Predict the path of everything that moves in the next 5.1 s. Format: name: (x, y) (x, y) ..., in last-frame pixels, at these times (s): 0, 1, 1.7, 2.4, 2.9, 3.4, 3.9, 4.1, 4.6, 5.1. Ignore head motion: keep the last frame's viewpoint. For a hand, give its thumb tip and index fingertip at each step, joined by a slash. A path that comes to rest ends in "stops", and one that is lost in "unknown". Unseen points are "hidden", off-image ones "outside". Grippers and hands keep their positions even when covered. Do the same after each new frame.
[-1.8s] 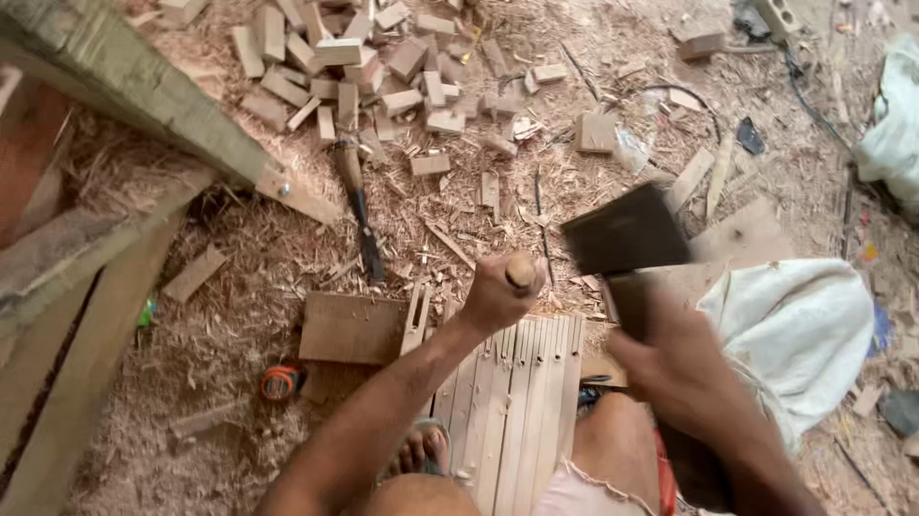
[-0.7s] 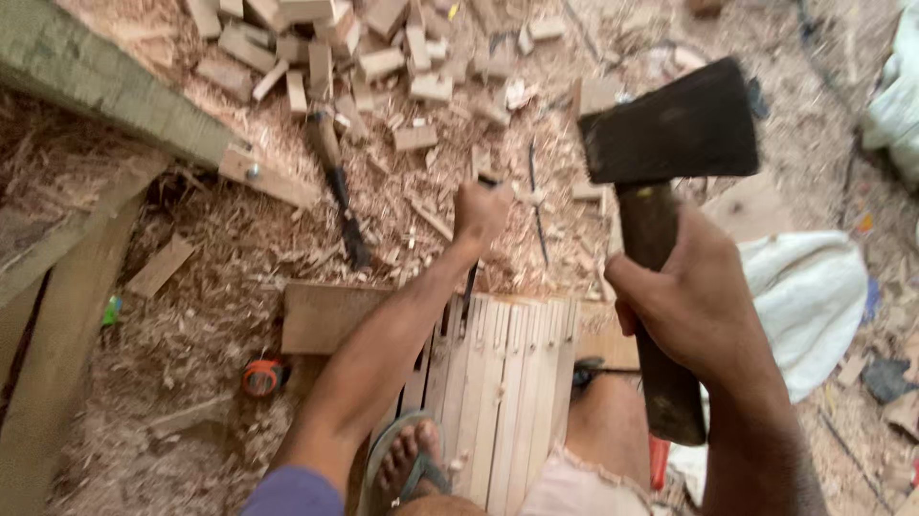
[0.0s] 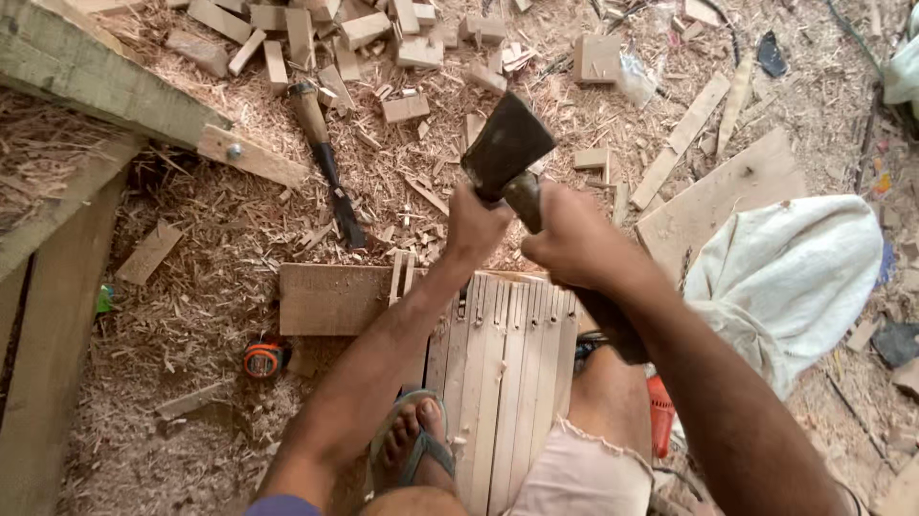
hatchet with dark wooden handle: (534, 208) (542, 435) (695, 444) (879, 453) outside outside (714, 280) (608, 211) (665, 148) (624, 282)
black chisel with wooden end: (480, 226) (450, 262) (491, 308) (494, 280) (494, 266) (487, 273) (476, 231) (481, 237) (472, 233) (469, 226)
left hand: (505, 205)/(503, 216) (481, 224)/(481, 249) (530, 281)/(521, 298) (530, 252)/(521, 267) (532, 236)/(525, 250) (523, 248)/(515, 262) (508, 168)/(504, 193) (518, 219)/(518, 224) (503, 184)/(503, 209) (500, 181)/(503, 193)
right hand: (530, 218)/(552, 193) (521, 457)/(526, 453) (641, 463)/(656, 465) (683, 410)/(701, 456) (853, 383)/(861, 344) (824, 327)/(815, 362) (648, 320)/(672, 301) (562, 238)/(589, 191) (578, 180)/(598, 148) (592, 305)/(597, 271)

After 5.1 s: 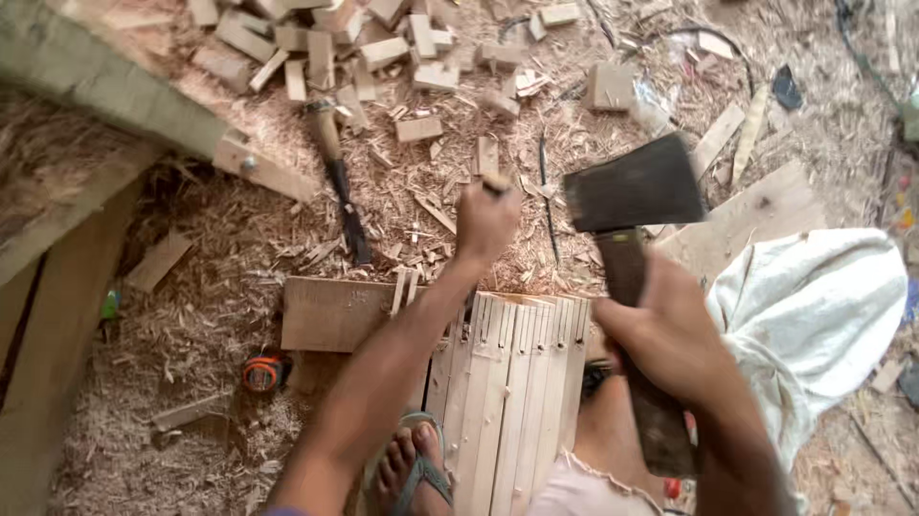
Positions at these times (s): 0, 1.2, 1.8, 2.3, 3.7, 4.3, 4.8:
hatchet with dark wooden handle: (629, 280) (603, 193) (536, 468) (533, 456) (538, 444) (630, 303) (543, 176)
black chisel with wooden end: (484, 232) (490, 244) (476, 237) (463, 280) (476, 197) (494, 202) (484, 234)
left hand: (515, 190)/(517, 201) (526, 215)/(525, 223) (506, 216)/(507, 220) (483, 234)/(483, 253) (503, 176)/(504, 189) (526, 157)/(526, 167) (514, 204)/(513, 217)
right hand: (598, 300)/(603, 269) (546, 234)/(541, 232) (519, 495)/(523, 478) (512, 488)/(517, 474) (512, 456)/(520, 451) (598, 319)/(609, 310) (538, 210)/(549, 211)

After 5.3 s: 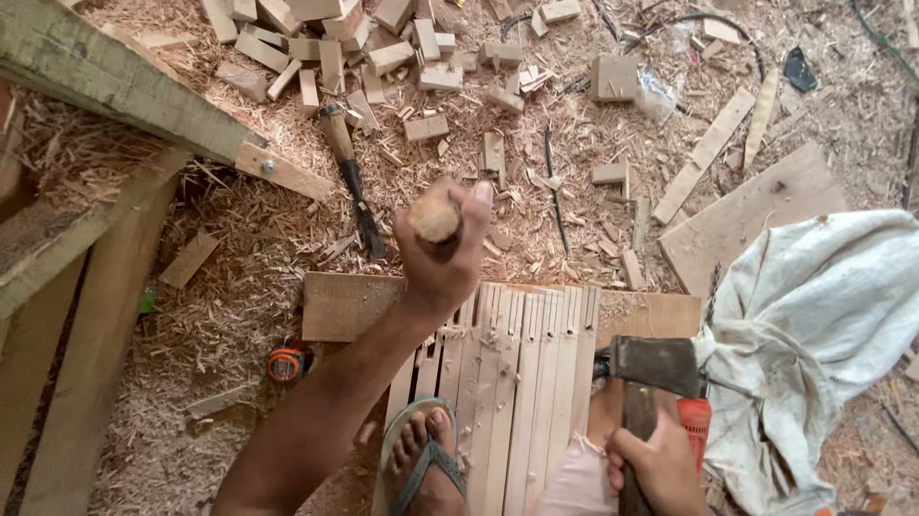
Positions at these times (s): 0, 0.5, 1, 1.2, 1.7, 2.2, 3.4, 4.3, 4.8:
hatchet with dark wooden handle: (640, 409) (641, 444) (623, 259) (538, 270) (555, 224) (546, 199) (589, 108) (556, 203) (543, 207)
black chisel with wooden end: (442, 244) (466, 276) (492, 260) (481, 262) (482, 230) stops
left hand: (481, 206)/(484, 225) (498, 252)/(497, 264) (521, 239)/(520, 249) (524, 223)/(522, 225) (511, 196)/(505, 186) (516, 173)/(515, 188) (511, 172)/(510, 186) (504, 184)/(507, 188) (511, 190)/(512, 208)
right hand: (608, 429)/(613, 404) (608, 466)/(614, 456) (560, 299)/(592, 277) (526, 296)/(542, 257) (538, 252)/(554, 220) (535, 225)/(545, 212) (542, 153)/(558, 143) (544, 228)/(554, 220) (529, 231)/(538, 221)

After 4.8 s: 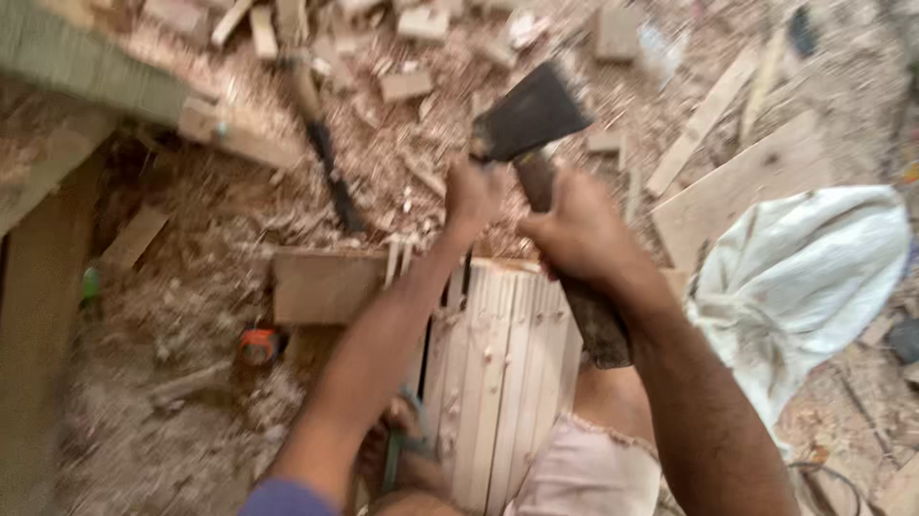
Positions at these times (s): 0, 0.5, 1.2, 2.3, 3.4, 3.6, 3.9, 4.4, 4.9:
hatchet with dark wooden handle: (546, 198) (550, 219) (535, 435) (533, 449) (631, 459) outside (551, 348) (546, 268) (538, 214)
black chisel with wooden end: (474, 204) (486, 235) (478, 215) (431, 321) (488, 303) (485, 283) (481, 311) (484, 258) (484, 228)
left hand: (503, 166)/(504, 185) (507, 178)/(511, 182) (500, 175)/(501, 181) (460, 285)/(461, 303) (521, 272)/(510, 294) (530, 251)/(522, 272) (539, 272)/(534, 278) (529, 222)/(527, 233) (520, 190)/(519, 205)
right hand: (530, 225)/(539, 213) (539, 256)/(545, 235) (516, 465)/(520, 460) (510, 472)/(516, 477) (593, 471)/(607, 460) (690, 514)/(704, 502) (542, 372)/(561, 342) (546, 288)/(553, 259) (545, 241)/(548, 212)

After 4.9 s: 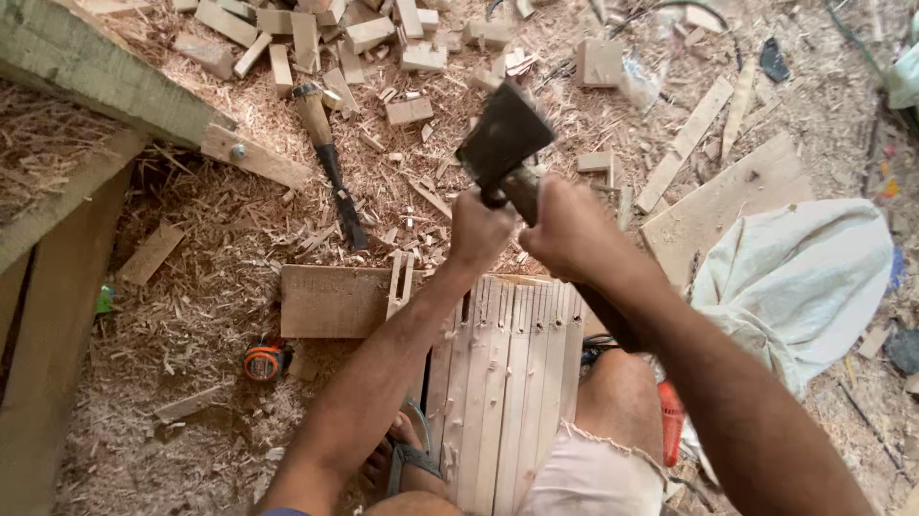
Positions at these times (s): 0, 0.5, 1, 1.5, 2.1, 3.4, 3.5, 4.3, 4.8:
hatchet with dark wooden handle: (530, 201) (525, 185) (652, 121) (603, 107) (570, 122) (547, 407) (535, 436) (530, 436) (561, 429)
black chisel with wooden end: (482, 229) (477, 221) (483, 209) (474, 220) (474, 226) (471, 223) (467, 211) (410, 277) (453, 294)
left hand: (515, 193)/(515, 207) (515, 192)/(517, 189) (512, 175)/(513, 187) (501, 163)/(502, 178) (505, 174)/(506, 185) (487, 193)/(488, 191) (484, 191)/(485, 190) (436, 245)/(438, 272) (485, 265)/(486, 287)
right hand: (538, 224)/(539, 200) (524, 199)/(536, 196) (583, 151)/(597, 146) (555, 150)/(568, 138) (549, 164)/(554, 168) (534, 429)/(546, 431) (519, 454)/(523, 439) (511, 466)/(517, 460) (536, 445)/(540, 438)

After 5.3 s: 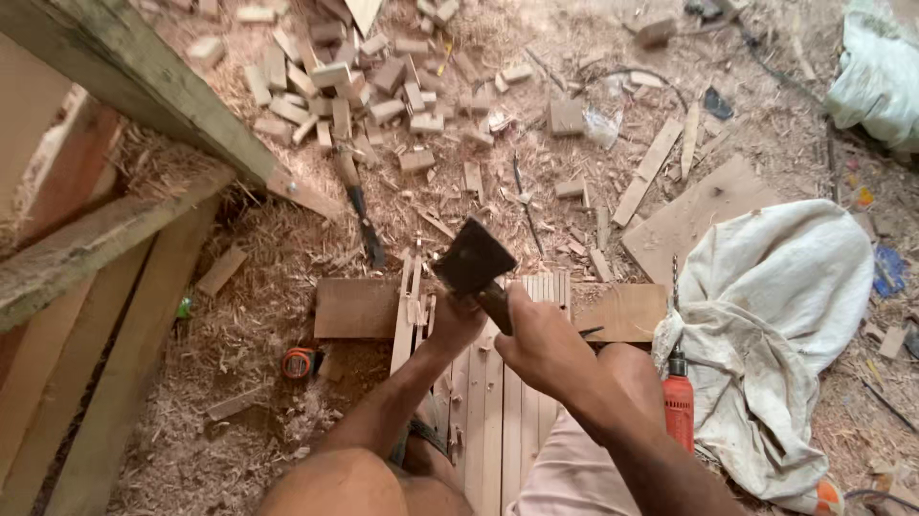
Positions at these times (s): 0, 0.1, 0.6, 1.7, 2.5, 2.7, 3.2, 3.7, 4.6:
hatchet with dark wooden handle: (500, 308) (528, 307) (531, 329) (528, 458) (529, 451) (524, 438) (527, 392) (580, 333) (540, 289)
black chisel with wooden end: (459, 308) (462, 302) (467, 240) (391, 228) (405, 193) stops
wooden-handled chisel with metal cap: (358, 204) (358, 204) (358, 204) (358, 204) (344, 187) (339, 179) (443, 253) (468, 267) (466, 251)
left hand: (487, 279)/(489, 275) (500, 288)/(493, 290) (491, 220)/(487, 230) (446, 120)/(441, 144) (355, 156)/(333, 139) (362, 146)/(339, 132) (479, 231)/(468, 239) (497, 243)/(493, 253) (484, 232)/(485, 235)
right hand: (503, 327)/(513, 299) (523, 329)/(536, 302) (516, 355)/(524, 346) (516, 471)/(518, 461) (514, 484)/(517, 472) (514, 470)/(518, 466) (505, 404)/(509, 391) (542, 334)/(555, 332) (512, 292)/(534, 276)

